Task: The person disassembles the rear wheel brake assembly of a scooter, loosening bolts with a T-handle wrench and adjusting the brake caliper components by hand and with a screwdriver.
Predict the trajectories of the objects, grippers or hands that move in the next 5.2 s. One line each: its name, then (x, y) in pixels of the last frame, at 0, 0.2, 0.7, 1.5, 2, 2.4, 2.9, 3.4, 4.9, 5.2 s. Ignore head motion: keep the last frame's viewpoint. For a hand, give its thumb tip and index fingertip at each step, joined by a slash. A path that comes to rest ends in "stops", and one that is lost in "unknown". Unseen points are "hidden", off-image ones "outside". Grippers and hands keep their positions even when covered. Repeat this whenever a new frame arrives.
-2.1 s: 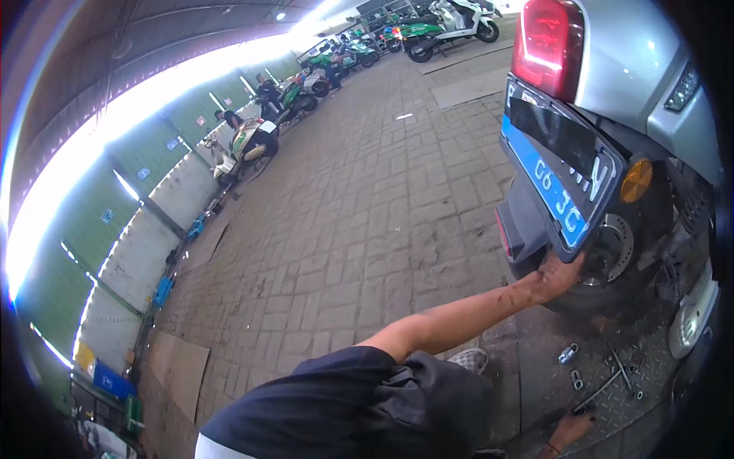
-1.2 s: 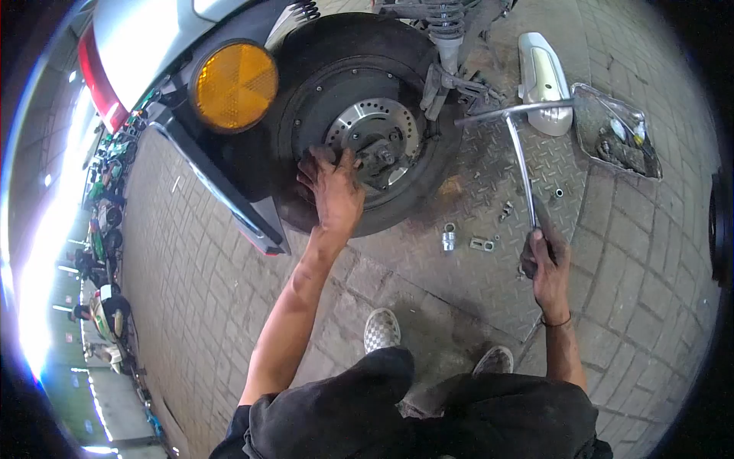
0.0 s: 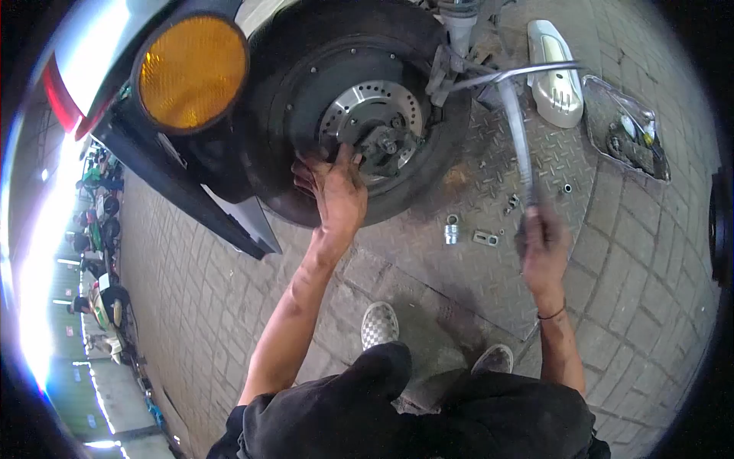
steel T-handle socket wrench: (524, 166) (461, 201) (485, 225) (457, 230) (517, 224) (522, 220) (463, 220) (507, 227) (483, 241) (424, 246)
left hand: (348, 163)/(346, 145) (352, 161)/(351, 141) (356, 159)/(351, 147) (355, 157)/(350, 144) (353, 163)/(346, 148) (356, 164)/(349, 146) (350, 159)/(341, 145) (343, 175)/(325, 157) (308, 206)/(296, 192) (306, 214)/(296, 201)
right hand: (526, 214)/(518, 216) (490, 239)/(488, 239) (486, 257)/(475, 259) (470, 260)/(465, 263) (497, 249)/(487, 254) (502, 246)/(489, 252) (478, 248)/(471, 249) (490, 254)/(481, 260) (475, 260)/(465, 259) (441, 268)/(435, 269)

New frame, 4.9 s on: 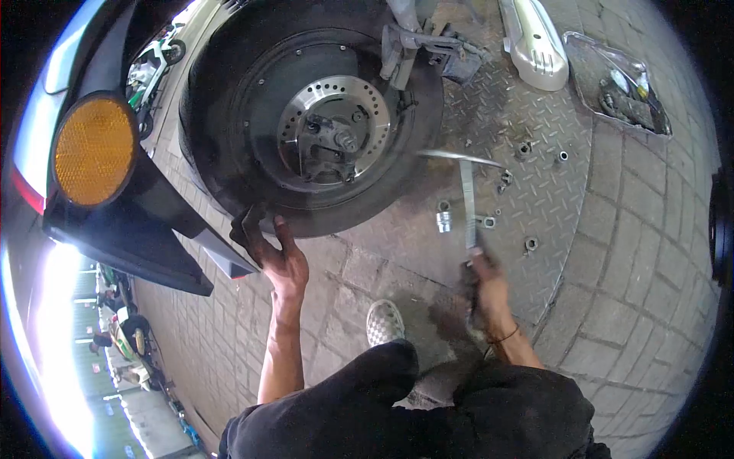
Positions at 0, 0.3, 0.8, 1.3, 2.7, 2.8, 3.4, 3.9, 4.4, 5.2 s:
steel T-handle socket wrench: (470, 229) (400, 245) (401, 239) (434, 228) (543, 217) (542, 211) (536, 207) stops
left hand: (279, 219)/(265, 208) (279, 228)/(267, 217) (283, 234)/(271, 223) (292, 230)/(277, 219) (315, 162)/(291, 144) (315, 163)/(304, 150) (326, 151)/(316, 128) (322, 164)/(318, 143) (323, 169)/(324, 152) (343, 153)/(323, 139)
right hand: (466, 250)/(456, 249) (427, 265)/(423, 266) (424, 274)/(418, 263) (449, 253)/(445, 254) (539, 244)/(543, 232) (535, 239)/(542, 222) (367, 152)/(365, 118) (374, 139)/(367, 112) (347, 159)/(359, 108) (421, 174)/(414, 141)

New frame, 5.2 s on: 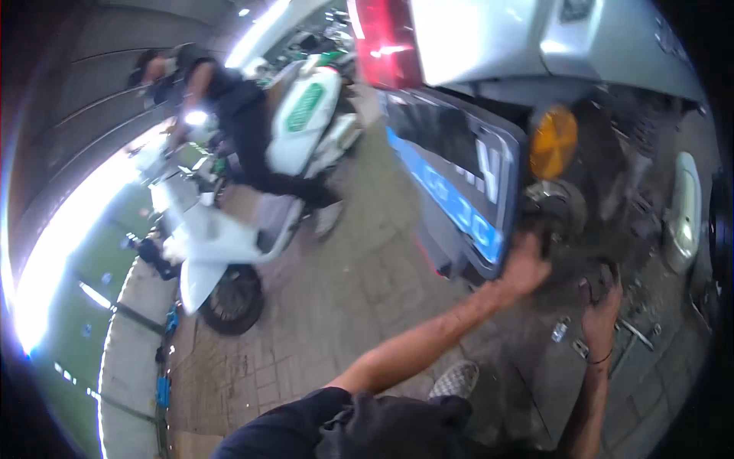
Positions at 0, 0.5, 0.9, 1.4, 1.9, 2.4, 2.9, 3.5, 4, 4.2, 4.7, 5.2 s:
steel T-handle socket wrench: (620, 358) (623, 364) (638, 345) (554, 273) (593, 257) (553, 297) (515, 220) (567, 229) (528, 273) (519, 266) (520, 264) (543, 259)
yellow-and-black handled screwdriver: hidden hidden hidden hidden hidden hidden hidden hidden (665, 314) (622, 304) (556, 282) (550, 242)
left hand: (557, 242)/(547, 222) (557, 248)/(548, 223) (523, 256)/(517, 236) (510, 272)/(508, 260) (560, 286)/(579, 247) (586, 294)/(580, 269) (503, 215)/(491, 193) (541, 203)/(554, 224) (484, 259)/(514, 256) (472, 267)/(503, 261) (468, 273)/(503, 275) (512, 283)/(526, 301)
right hand: (586, 288)/(596, 263) (603, 391)/(616, 386) (623, 374)/(624, 365) (555, 316)/(558, 306) (570, 310)/(597, 267) (655, 383)/(664, 367) unknown

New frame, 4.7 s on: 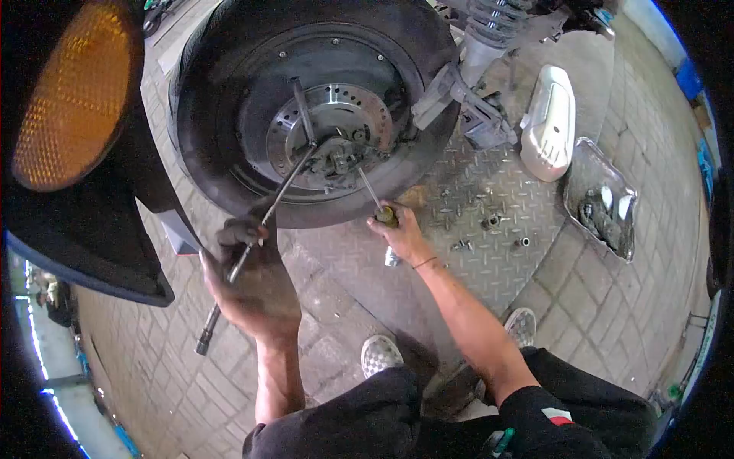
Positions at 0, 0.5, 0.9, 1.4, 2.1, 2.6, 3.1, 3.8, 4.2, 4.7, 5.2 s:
steel T-handle socket wrench: (262, 227) (278, 225) (276, 249) (307, 247) (313, 243) (321, 241) (322, 222) (303, 244) (258, 223) (299, 220) (289, 210)
yellow-and-black handled screwdriver: (376, 201) (359, 156) (355, 152) (347, 160) (338, 162) (335, 158) (336, 162) (341, 154) (334, 159) stops
left hand: (200, 255)/(245, 247) (223, 284)/(281, 281) (224, 322)/(274, 298) (318, 311)/(321, 266) (326, 272)/(331, 289) (351, 276)/(343, 302) (325, 260)/(334, 291) (315, 294)/(316, 324) (277, 277)/(275, 297) (312, 273)/(319, 294) (289, 251)/(296, 275)
right hand: (367, 219)/(379, 210) (345, 201)/(347, 189) (344, 199)/(355, 189) (344, 204)/(354, 193) (343, 205)/(351, 195) (341, 194)/(349, 184) (347, 198)/(358, 192) (347, 192)/(357, 182) (341, 200)/(352, 188) (341, 203)/(350, 194) (345, 205)/(350, 197)

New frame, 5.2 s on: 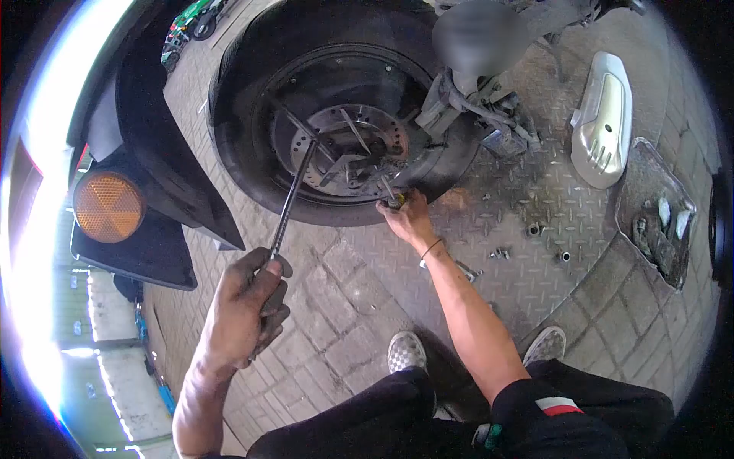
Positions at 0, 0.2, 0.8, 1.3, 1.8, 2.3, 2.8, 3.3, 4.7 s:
steel T-handle socket wrench: (282, 229) (293, 238) (320, 246) (288, 230) (289, 247) (306, 250) (273, 228) (311, 257) (281, 268)
yellow-and-black handled screwdriver: (374, 163) (373, 162) (373, 161) (380, 153) (386, 146) (393, 152) stops
left hand: (279, 262)/(286, 279) (288, 264)/(295, 281) (329, 287)/(331, 302) (277, 288)/(257, 236) (228, 349)/(268, 304) (243, 387)/(302, 344) (193, 366)/(229, 333) (297, 395)/(333, 352) (251, 375)/(305, 339)
right hand: (380, 207)/(386, 200) (380, 203)/(386, 198) (378, 204)/(396, 185) (386, 197)/(393, 186) (383, 195)/(390, 183) (388, 207)/(399, 191) (383, 204)/(392, 189) (384, 202)/(393, 187) (383, 206)/(397, 198)

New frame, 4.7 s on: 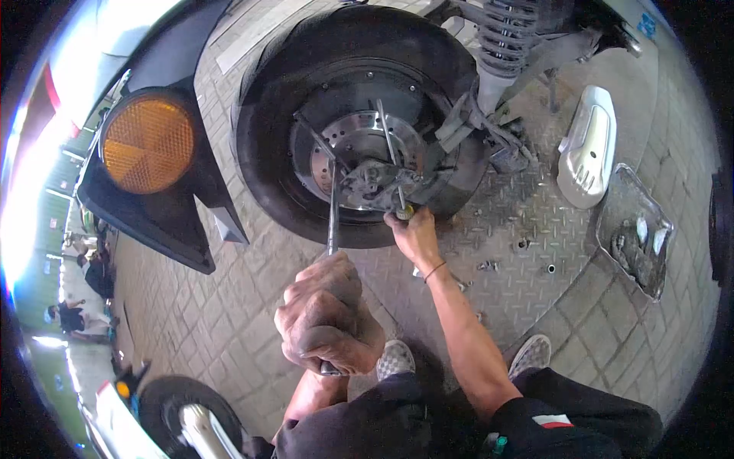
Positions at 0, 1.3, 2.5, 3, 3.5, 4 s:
steel T-handle socket wrench: (333, 247) (321, 241) (348, 266) (356, 274) (360, 297) (360, 275)
yellow-and-black handled screwdriver: (395, 164) (427, 160) (465, 235) (438, 286) stops
grey metal brake caliper bracket: (376, 186) (376, 186) (376, 186) (371, 196) (367, 205) (370, 208)
left hand: (305, 361)/(342, 327) (346, 367)/(332, 341) (389, 356)/(393, 325) (350, 262)/(321, 233) (355, 231)/(334, 210) (374, 227)/(373, 214)
right hand: (386, 213)/(399, 207) (402, 219)/(415, 214) (464, 251)/(476, 230) (321, 252)/(347, 250) (313, 250)/(337, 245) (325, 250)/(344, 233)

